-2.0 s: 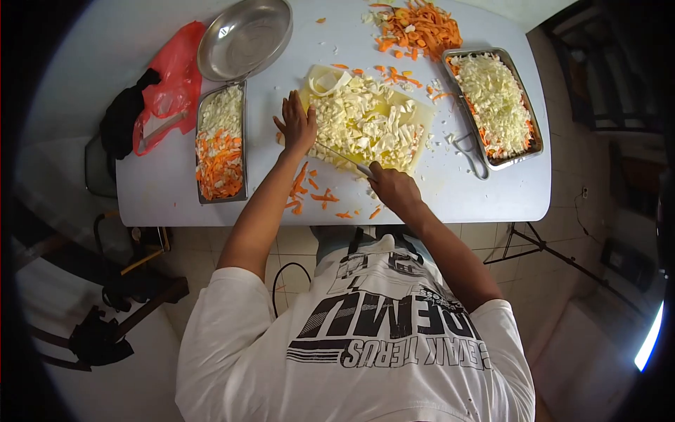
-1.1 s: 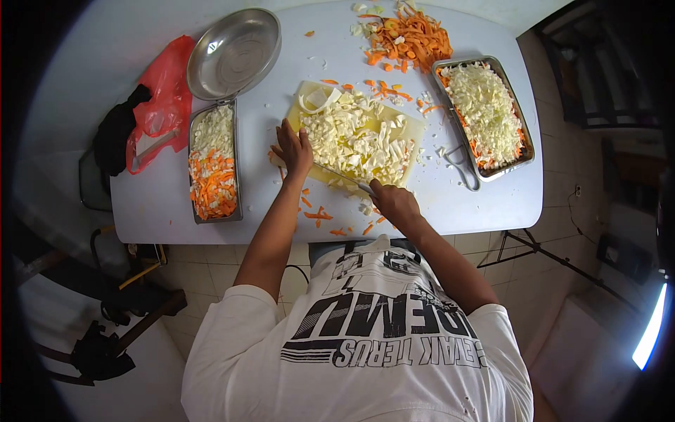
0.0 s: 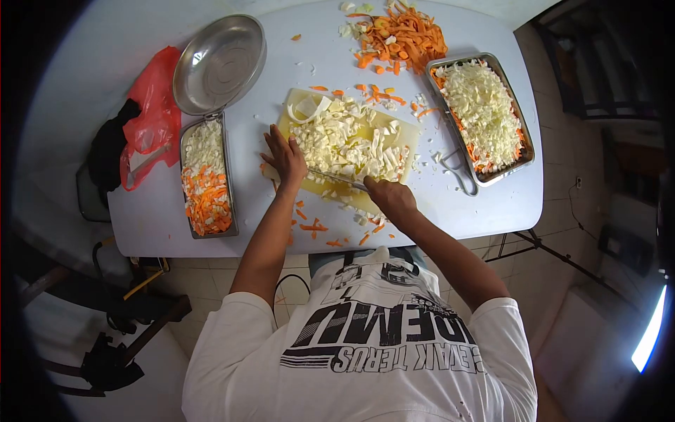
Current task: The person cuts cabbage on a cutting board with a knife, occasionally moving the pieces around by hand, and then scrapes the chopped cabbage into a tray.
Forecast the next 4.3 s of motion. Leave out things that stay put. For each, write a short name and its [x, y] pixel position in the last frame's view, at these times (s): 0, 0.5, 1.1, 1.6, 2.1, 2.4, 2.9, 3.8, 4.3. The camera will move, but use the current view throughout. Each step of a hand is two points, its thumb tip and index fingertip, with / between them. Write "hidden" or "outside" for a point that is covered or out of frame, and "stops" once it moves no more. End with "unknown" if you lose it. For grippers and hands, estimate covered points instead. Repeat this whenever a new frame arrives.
kitchen knife: [344, 181] [365, 181] [381, 178] [392, 171] [392, 161] [395, 160] [395, 152] [398, 150] [393, 130]
left hand: [292, 138]/[274, 127] [307, 136]/[285, 124] [328, 136]/[307, 122] [338, 137]/[316, 122] unknown
right hand: [376, 193]/[375, 187] [393, 196]/[396, 189] [408, 190]/[409, 182] [418, 178]/[420, 167] [421, 171]/[422, 163] [425, 167]/[427, 159] [424, 158]/[424, 149] [428, 158]/[429, 150] [428, 122]/[424, 114]

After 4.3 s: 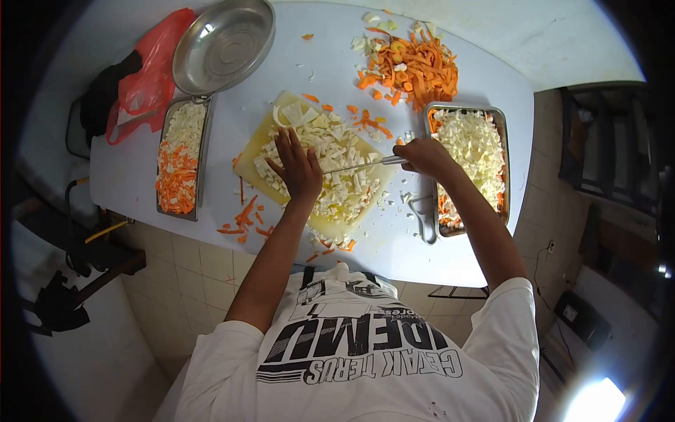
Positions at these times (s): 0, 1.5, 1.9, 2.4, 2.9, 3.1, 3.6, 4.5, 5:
kitchen knife: [369, 164] [321, 192] [326, 203] [334, 205] [340, 237] [335, 238] [338, 232] [337, 244] [334, 237]
left hand: [310, 148]/[290, 129] [312, 197]/[318, 185] [309, 202]/[314, 194] [305, 188]/[307, 180] [318, 191]/[317, 185] stops
right hand: [407, 165]/[406, 157] [356, 224]/[365, 220] [334, 248]/[343, 250] [333, 247]/[343, 245] [339, 278]/[348, 259] [334, 277]/[343, 258] [336, 271]/[344, 251] [337, 282]/[345, 261] [340, 284]/[346, 262]

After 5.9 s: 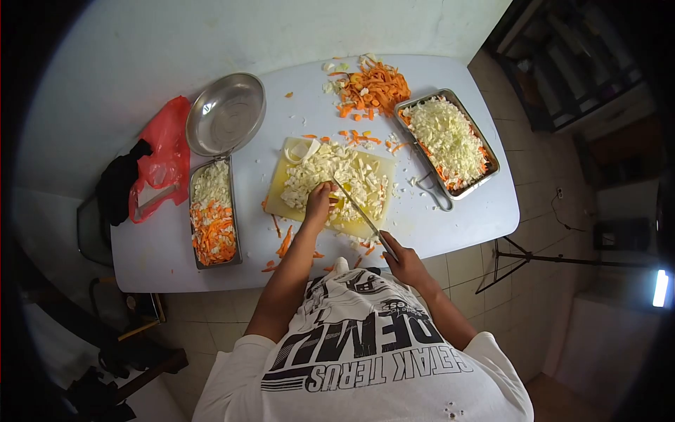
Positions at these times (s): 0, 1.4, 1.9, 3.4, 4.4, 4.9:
kitchen knife: [364, 216] [369, 223] [370, 221] [354, 214] [366, 195] [372, 209]
left hand: [328, 184]/[334, 184] [338, 198]/[335, 197] [335, 190]/[333, 189] [332, 190]/[333, 191] [357, 203]/[359, 202] [333, 202]/[334, 199]
right hand: [386, 255]/[384, 231] [389, 260]/[388, 235] [391, 256]/[387, 232] [369, 239]/[366, 219] [374, 222]/[375, 199] [388, 243]/[386, 218]

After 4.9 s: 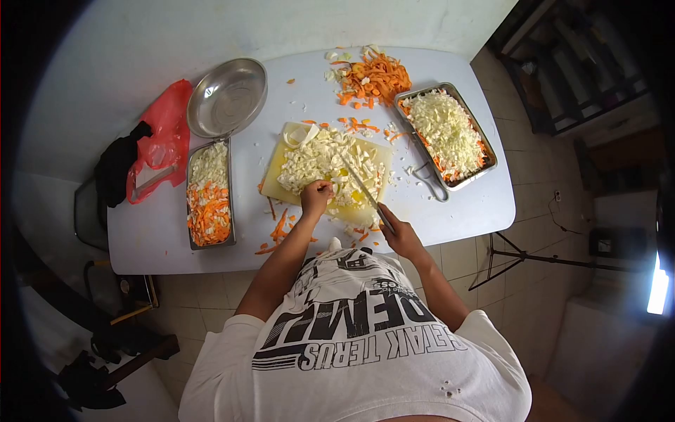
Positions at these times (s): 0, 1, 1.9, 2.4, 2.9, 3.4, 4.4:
kitchen knife: [367, 194] [352, 208] [358, 200] [370, 217] [374, 220] [367, 208] [370, 208]
left hand: [329, 187]/[330, 184] [323, 186]/[321, 184] [332, 182]/[334, 179] [367, 176]/[354, 153] [374, 178]/[365, 157] [325, 176]/[316, 163] [323, 158]/[304, 152]
right hand: [382, 228]/[381, 204] [374, 239]/[367, 216] [380, 237]/[376, 215] [384, 245]/[387, 235] [383, 241]/[388, 234] [387, 238]/[392, 232] [387, 233]/[392, 225]

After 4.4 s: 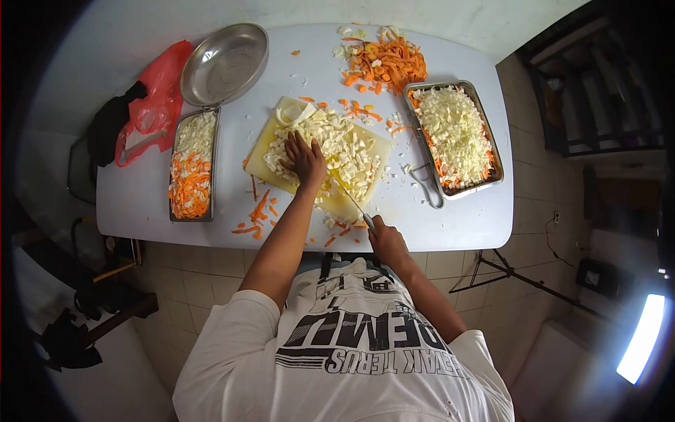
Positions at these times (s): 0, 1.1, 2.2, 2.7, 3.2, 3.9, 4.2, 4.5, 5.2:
kitchen knife: [355, 204] [339, 184] [316, 190] [325, 181] [335, 165] [328, 172] [346, 181] [349, 186] [359, 199]
left hand: [315, 142]/[296, 133] [293, 165]/[289, 163] [286, 158]/[289, 158] [279, 154]/[285, 156] [297, 147]/[296, 145] [296, 148]/[298, 149] [285, 164]/[284, 164] [265, 165]/[259, 156] [289, 170]/[276, 152]
right hand: [370, 234]/[376, 226] [357, 216]/[360, 219] [336, 225]/[342, 218] [337, 222]/[344, 221] [336, 199]/[338, 203] [339, 197]/[336, 211] [355, 211]/[357, 221] [362, 222]/[367, 211] [372, 249]/[373, 224]

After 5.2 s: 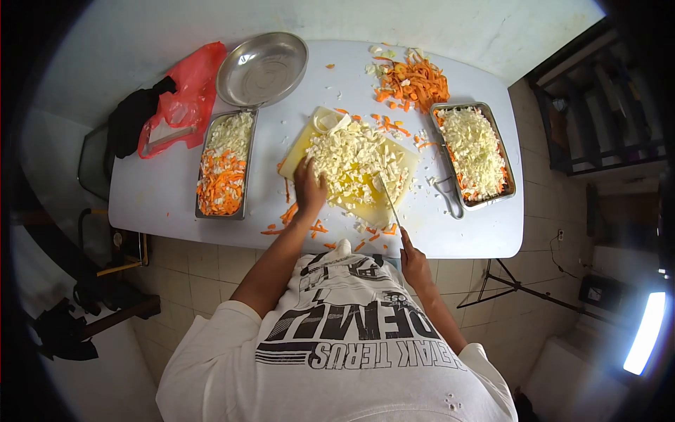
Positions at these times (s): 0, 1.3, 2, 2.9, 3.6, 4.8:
kitchen knife: [392, 206] [376, 210] [388, 191] [393, 196] [395, 192] [395, 181]
left hand: [326, 175]/[316, 157] [331, 192]/[332, 182] [335, 174]/[320, 164] [361, 147]/[342, 134] unknown
right hand: [402, 253]/[405, 229] [406, 238]/[401, 218] [415, 215]/[403, 197] [409, 217]/[410, 196] [410, 208]/[416, 204] [415, 198]/[420, 194]

